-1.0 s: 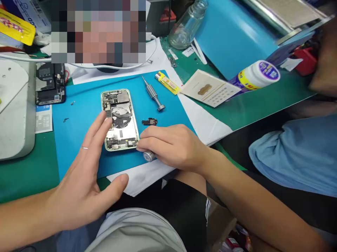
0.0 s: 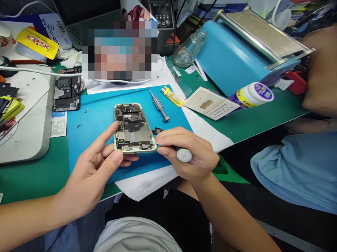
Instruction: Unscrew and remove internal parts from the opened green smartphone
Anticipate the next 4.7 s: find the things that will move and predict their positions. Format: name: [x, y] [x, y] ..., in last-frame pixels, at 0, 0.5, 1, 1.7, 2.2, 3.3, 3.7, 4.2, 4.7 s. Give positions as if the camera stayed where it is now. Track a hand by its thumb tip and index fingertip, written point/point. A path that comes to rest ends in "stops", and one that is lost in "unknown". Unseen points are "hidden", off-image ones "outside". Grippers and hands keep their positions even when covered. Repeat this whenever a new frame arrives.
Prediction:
light silver screwdriver: [183, 155] [186, 153] [178, 163] [162, 171] [166, 143] [162, 141] stops
left hand: [124, 148]/[119, 119] [119, 150]/[122, 121] [128, 160]/[128, 127] [131, 184]/[145, 175] [136, 190]/[145, 165] stops
right hand: [155, 147]/[154, 148] [158, 147]/[159, 144] [160, 155]/[157, 152] [161, 159]/[154, 159] [155, 146]/[163, 146] [151, 149]/[163, 146] stops

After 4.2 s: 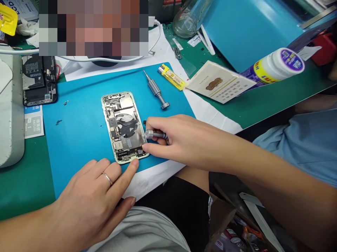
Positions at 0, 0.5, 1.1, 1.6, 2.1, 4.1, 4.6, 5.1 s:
light silver screwdriver: [157, 134] [157, 134] [157, 135] [157, 135] [157, 135] [179, 158] [159, 135] [159, 137]
right hand: [145, 144]/[159, 141] [145, 145]/[159, 142] [145, 143]/[161, 142] [144, 145]/[160, 142] [145, 145]/[159, 142] [158, 153]/[160, 158] [143, 147]/[159, 138] [145, 148]/[157, 141]

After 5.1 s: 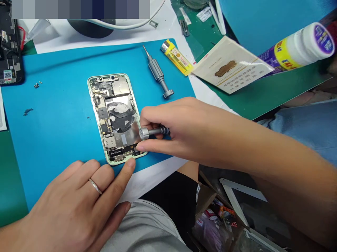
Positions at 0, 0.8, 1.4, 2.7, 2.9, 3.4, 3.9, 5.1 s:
light silver screwdriver: [157, 132] [157, 133] [157, 133] [196, 208] [186, 125] [174, 119] [179, 136] [188, 114]
small black speaker module: [153, 111] [153, 111] [153, 111] [153, 111] [153, 111] [150, 113] [156, 123] [155, 127]
right hand: [140, 145]/[156, 137] [143, 140]/[162, 138] [142, 140]/[161, 138] [153, 185]/[147, 184] [170, 119]/[157, 109] [157, 116]/[151, 107] [172, 123]/[160, 127] [179, 108]/[164, 106]

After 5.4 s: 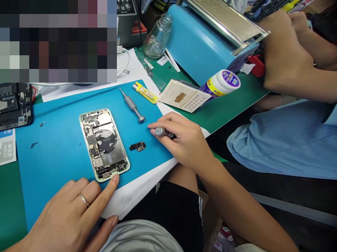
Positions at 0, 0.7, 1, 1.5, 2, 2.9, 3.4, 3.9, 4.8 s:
light silver screwdriver: [165, 133] [163, 136] [161, 138] [163, 134] [192, 134] [158, 129] [154, 131] stops
small black speaker module: [137, 146] [137, 146] [137, 146] [137, 146] [137, 146] [137, 146] [137, 146] [137, 146] [133, 182]
right hand: [157, 130]/[146, 130] [156, 134]/[143, 131] [153, 136]/[142, 132] [156, 133]/[143, 128] [172, 128]/[160, 121] [162, 141]/[151, 133] [152, 147]/[145, 138] [156, 148]/[151, 141] [138, 180]/[133, 181]

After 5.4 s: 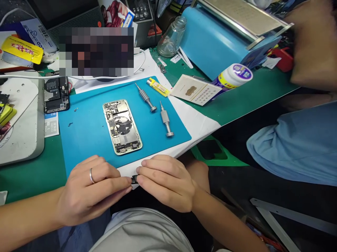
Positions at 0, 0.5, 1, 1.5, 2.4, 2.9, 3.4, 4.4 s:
small black speaker module: [134, 180] [136, 182] [132, 175] [133, 166] [130, 166] [130, 164] [129, 166] [135, 145]
left hand: [125, 182]/[131, 183] [127, 184]/[130, 182] [128, 176]/[128, 178] [130, 176]/[133, 162] [125, 170]/[130, 162] [125, 166]/[131, 160] [126, 170]/[130, 160] [131, 179]/[133, 149]
right hand: [146, 184]/[137, 183] [144, 183]/[139, 187] [137, 176]/[136, 176] [139, 163]/[139, 169] [148, 123]/[146, 126] [152, 121]/[147, 123] [135, 169]/[129, 161] [139, 144]/[133, 142]

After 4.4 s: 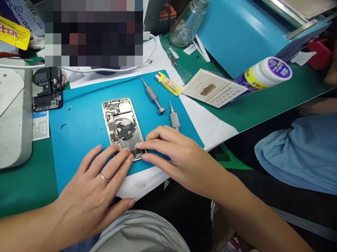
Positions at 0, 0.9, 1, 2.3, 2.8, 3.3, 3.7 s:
dark gray screwdriver: [152, 95] [152, 95] [152, 95] [152, 95] [148, 100] [201, 82] [190, 87]
left hand: [131, 194]/[135, 158] [134, 197]/[138, 158] [135, 197]/[139, 157] stops
right hand: [143, 152]/[136, 149] [142, 150]/[140, 153] [142, 150]/[140, 153] [159, 89]/[145, 93] [153, 88]/[147, 94] [172, 99]/[191, 50] [171, 102]/[203, 47]

